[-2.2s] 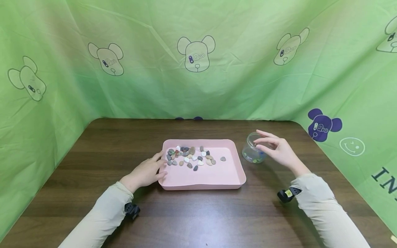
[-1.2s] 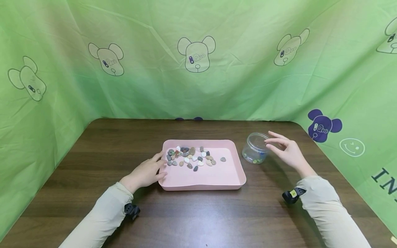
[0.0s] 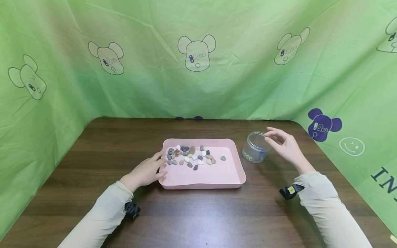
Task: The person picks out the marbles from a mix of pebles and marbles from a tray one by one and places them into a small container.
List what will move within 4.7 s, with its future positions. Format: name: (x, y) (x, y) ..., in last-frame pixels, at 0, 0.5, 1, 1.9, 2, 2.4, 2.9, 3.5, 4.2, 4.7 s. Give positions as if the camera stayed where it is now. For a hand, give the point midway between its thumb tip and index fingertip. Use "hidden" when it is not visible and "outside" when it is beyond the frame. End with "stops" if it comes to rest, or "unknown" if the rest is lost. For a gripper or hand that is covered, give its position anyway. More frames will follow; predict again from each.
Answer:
right hand: (275, 137) (253, 133) (232, 134) (211, 138) (210, 138) (203, 141) (197, 143) (195, 145) (195, 150) (194, 149)

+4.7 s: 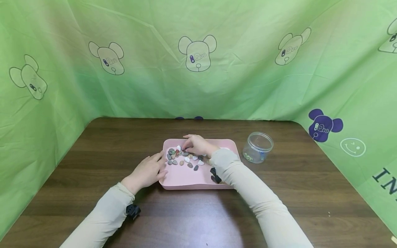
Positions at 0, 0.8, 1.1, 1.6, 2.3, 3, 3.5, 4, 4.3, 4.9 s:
dark red glass marble: (183, 149) (183, 148) (185, 146) (187, 143) (190, 141) (194, 140) (199, 139) (204, 140) (208, 140) (217, 140)
right hand: (195, 150) (194, 147) (196, 145) (197, 143) (201, 142) (205, 140) (210, 140) (215, 140) (219, 140) (228, 139)

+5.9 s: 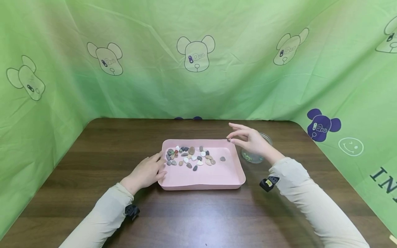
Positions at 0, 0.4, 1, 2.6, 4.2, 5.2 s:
dark red glass marble: (229, 140) (236, 141) (246, 140) hidden hidden hidden
right hand: (240, 140) (247, 140) (258, 140) (275, 140) (259, 132) (218, 136)

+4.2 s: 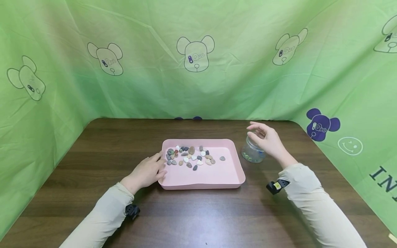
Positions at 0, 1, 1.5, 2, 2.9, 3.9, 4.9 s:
right hand: (258, 131) (217, 136) (205, 138) (197, 142) (188, 153) (187, 156) (190, 151)

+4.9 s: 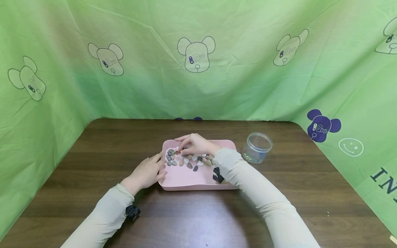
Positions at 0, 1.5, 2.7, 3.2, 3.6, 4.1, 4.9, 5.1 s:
amber glass marble: (180, 152) (193, 145) (208, 141) (215, 141) (223, 140) (233, 141) (243, 141) (246, 142)
right hand: (190, 152) (203, 144) (219, 142) (226, 141) (234, 141) (244, 141) (255, 142) (257, 142)

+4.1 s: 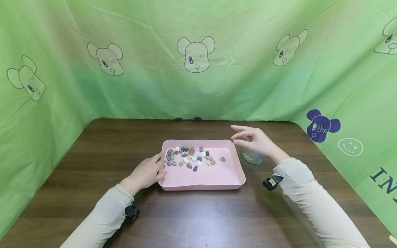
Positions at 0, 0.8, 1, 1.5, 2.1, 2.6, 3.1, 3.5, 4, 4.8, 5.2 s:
amber glass marble: (233, 141) (243, 141) (245, 142) (252, 142) hidden hidden hidden hidden hidden hidden hidden
right hand: (244, 141) (254, 142) (257, 142) (263, 142) (266, 143) (266, 143) (260, 139) (242, 137) (222, 139) (215, 138) (205, 140)

